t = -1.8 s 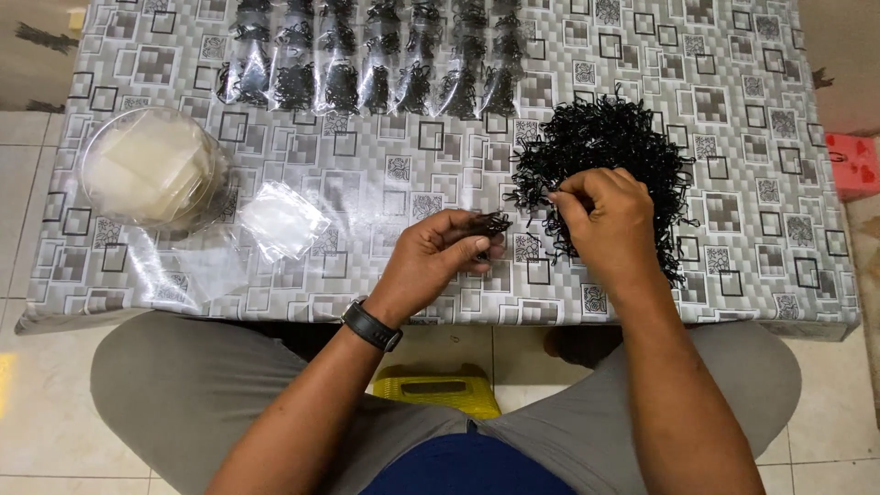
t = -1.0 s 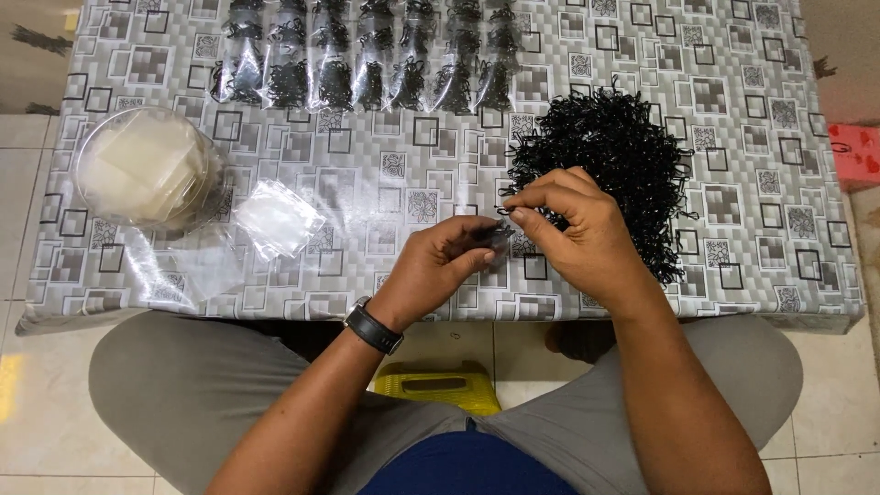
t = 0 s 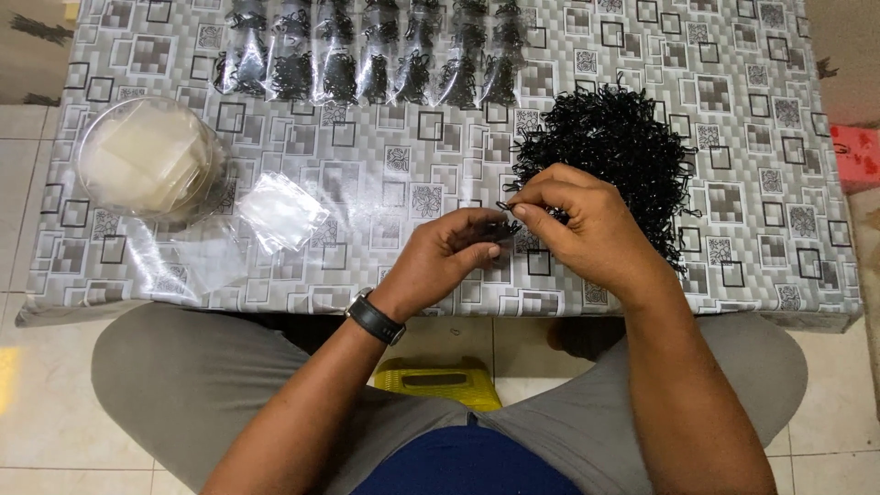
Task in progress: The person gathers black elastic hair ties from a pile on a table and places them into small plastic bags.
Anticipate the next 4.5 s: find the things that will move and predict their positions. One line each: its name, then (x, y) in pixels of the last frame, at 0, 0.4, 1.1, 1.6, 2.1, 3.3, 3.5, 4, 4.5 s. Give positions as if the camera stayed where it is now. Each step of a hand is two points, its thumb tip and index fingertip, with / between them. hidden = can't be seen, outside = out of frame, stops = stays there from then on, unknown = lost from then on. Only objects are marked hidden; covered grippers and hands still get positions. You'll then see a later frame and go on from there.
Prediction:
small clear plastic bag: (495, 230) (509, 189) (509, 196) (511, 197) (497, 185) (516, 185) (514, 185) (497, 176) (501, 180)
black elastic hair tie: (503, 206) (526, 171) (528, 165) hidden hidden hidden hidden hidden hidden
left hand: (495, 250)/(503, 214) (517, 204)/(523, 165) (521, 214)/(524, 177) (522, 216)/(527, 175) (502, 186)/(503, 181) (516, 194)/(517, 175) (514, 194)/(515, 174) (504, 177)/(499, 157) (506, 186)/(505, 179)
right hand: (520, 206)/(513, 211) (541, 169)/(539, 173) (537, 167)/(528, 162) (547, 166)/(531, 166) (536, 189)/(534, 178) (544, 160)/(537, 164) (541, 160)/(534, 162) (557, 183)/(557, 157) (572, 169)/(572, 166)

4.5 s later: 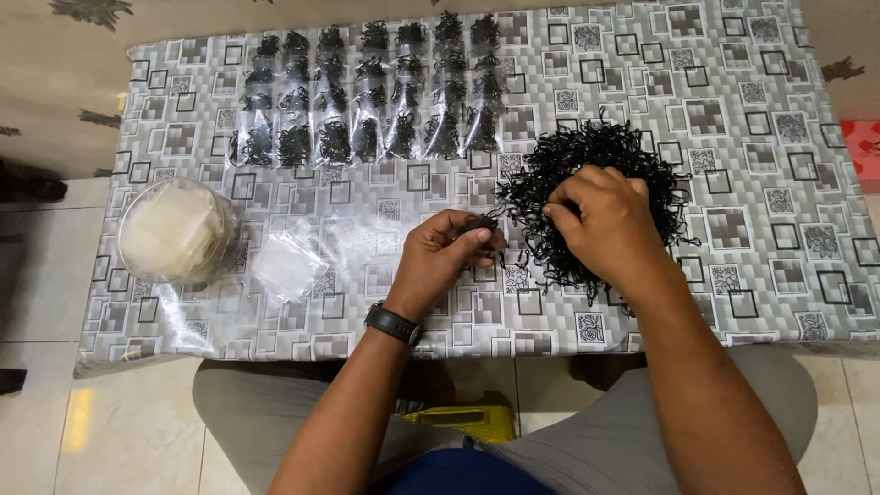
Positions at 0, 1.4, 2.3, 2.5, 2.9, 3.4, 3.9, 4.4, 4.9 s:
small clear plastic bag: (480, 227) (484, 227) (466, 208) (464, 211) (458, 215) (368, 137) stops
left hand: (487, 231)/(486, 225) (493, 235)/(492, 215) (472, 217)/(469, 196) (455, 208)/(461, 197) (438, 203)/(445, 192) (355, 126)/(353, 121) (420, 204)/(409, 172) (422, 218)/(415, 176) (421, 240)/(421, 213)
right hand: (554, 208)/(554, 205) (532, 192)/(511, 185) (517, 227)/(516, 211) (502, 242)/(501, 222) (471, 252)/(480, 221) (479, 247)/(486, 224) (483, 242)/(490, 222) (492, 239)/(502, 219) (509, 232)/(516, 225)

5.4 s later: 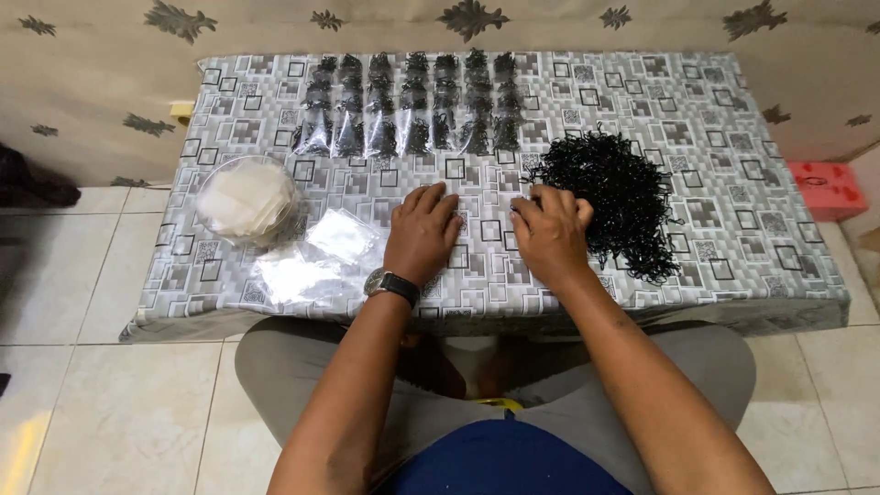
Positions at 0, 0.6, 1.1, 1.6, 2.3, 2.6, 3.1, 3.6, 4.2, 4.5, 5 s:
right hand: (515, 216)/(517, 206) (537, 213)/(536, 212) (581, 203)/(585, 196) (563, 191)/(565, 176) (605, 174)/(605, 175) (631, 183)/(624, 165) (626, 197)/(623, 191) (620, 190)/(639, 169) (622, 177)/(616, 158) (573, 178)/(573, 144) (598, 179)/(590, 164)

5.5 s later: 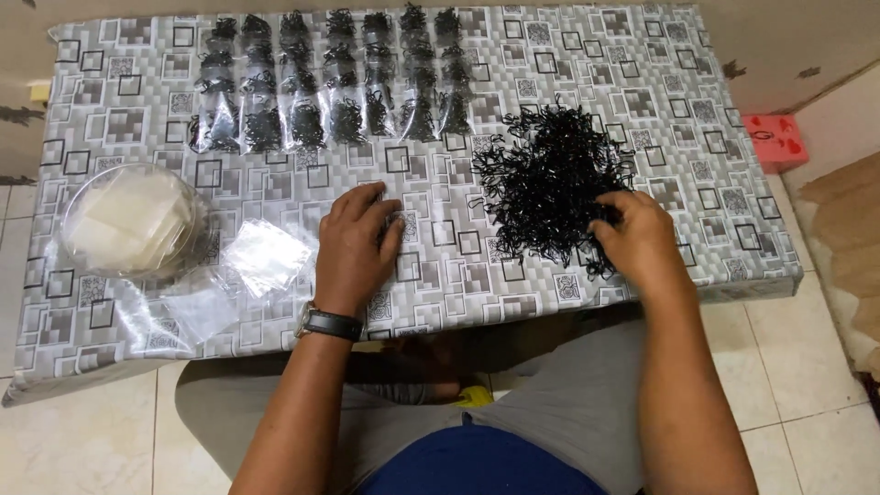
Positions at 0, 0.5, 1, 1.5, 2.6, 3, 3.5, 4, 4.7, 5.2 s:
small clear plastic bag: hidden hidden hidden hidden hidden (264, 270) (370, 258) (434, 242) (443, 234) (445, 233)
left hand: (396, 222)/(397, 207) (396, 221)/(397, 207) (395, 222)/(395, 207) (397, 223)/(396, 207) (296, 267)/(286, 259) (246, 267)/(247, 260) (366, 247)/(373, 233) (433, 247)/(415, 203) (428, 232)/(428, 234) (427, 236)/(415, 212)
right hand: (588, 232)/(596, 205) (567, 171)/(563, 145) (569, 202)/(563, 184) (587, 256)/(590, 230) (493, 238)/(501, 203) (502, 207)/(507, 186) (415, 254)/(409, 217) (455, 238)/(437, 225) (455, 234)/(460, 223) (466, 230)/(465, 219)

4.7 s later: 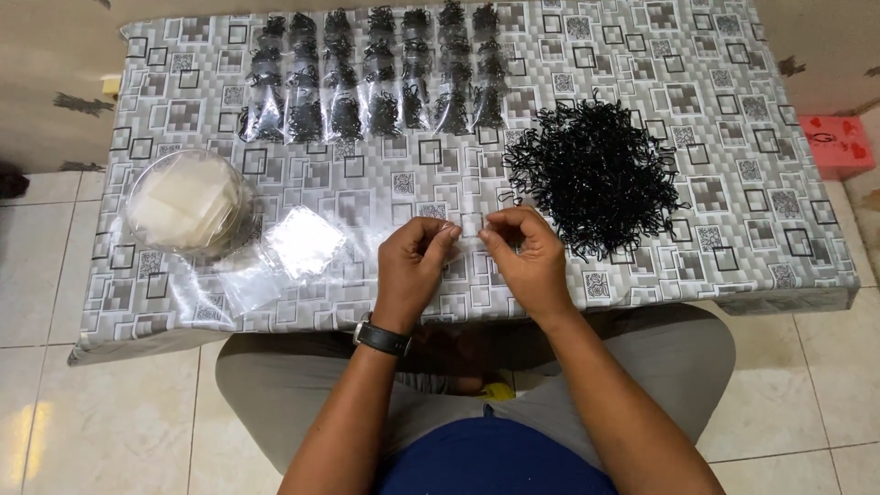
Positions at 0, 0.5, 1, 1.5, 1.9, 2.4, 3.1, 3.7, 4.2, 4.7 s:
small clear plastic bag: (470, 230) (473, 229) (458, 232) (459, 237) (466, 231) (466, 229) (452, 231) stops
left hand: (456, 227)/(455, 230) (454, 231)/(444, 207) (424, 219)/(434, 193) (428, 224)/(460, 209) (470, 253)/(442, 194) (472, 247)/(459, 207) (461, 244)/(445, 209) stops
right hand: (483, 231)/(488, 219) (494, 227)/(493, 216) (469, 231)/(465, 223) (474, 241)/(455, 235) (488, 241)/(466, 228) (517, 234)/(508, 211) (516, 205)/(513, 180) (583, 164)/(574, 157) (609, 168)/(607, 157) (597, 177)/(591, 167)

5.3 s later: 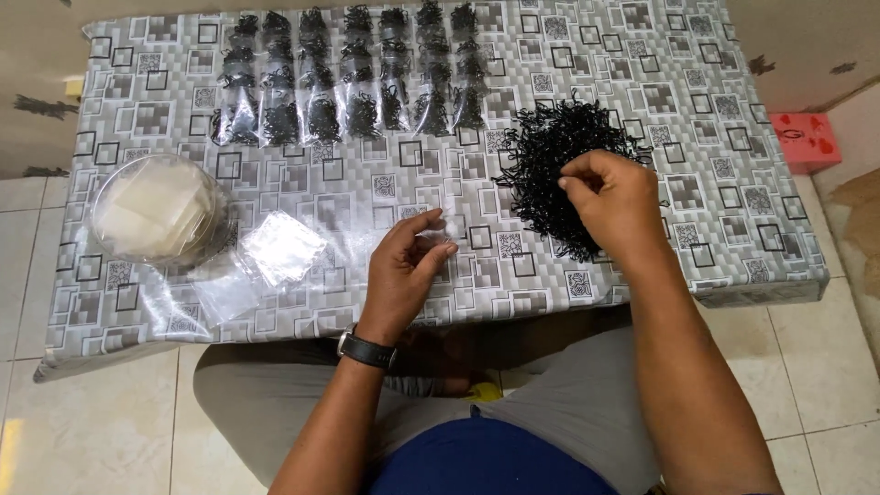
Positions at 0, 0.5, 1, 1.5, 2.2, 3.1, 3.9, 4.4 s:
right hand: (565, 185)/(560, 177) (469, 210)/(463, 193) (473, 204)/(461, 198) (499, 202)/(488, 189) (554, 205)/(567, 182) (478, 217)/(472, 209) (486, 202)/(469, 186) (556, 201)/(559, 193)

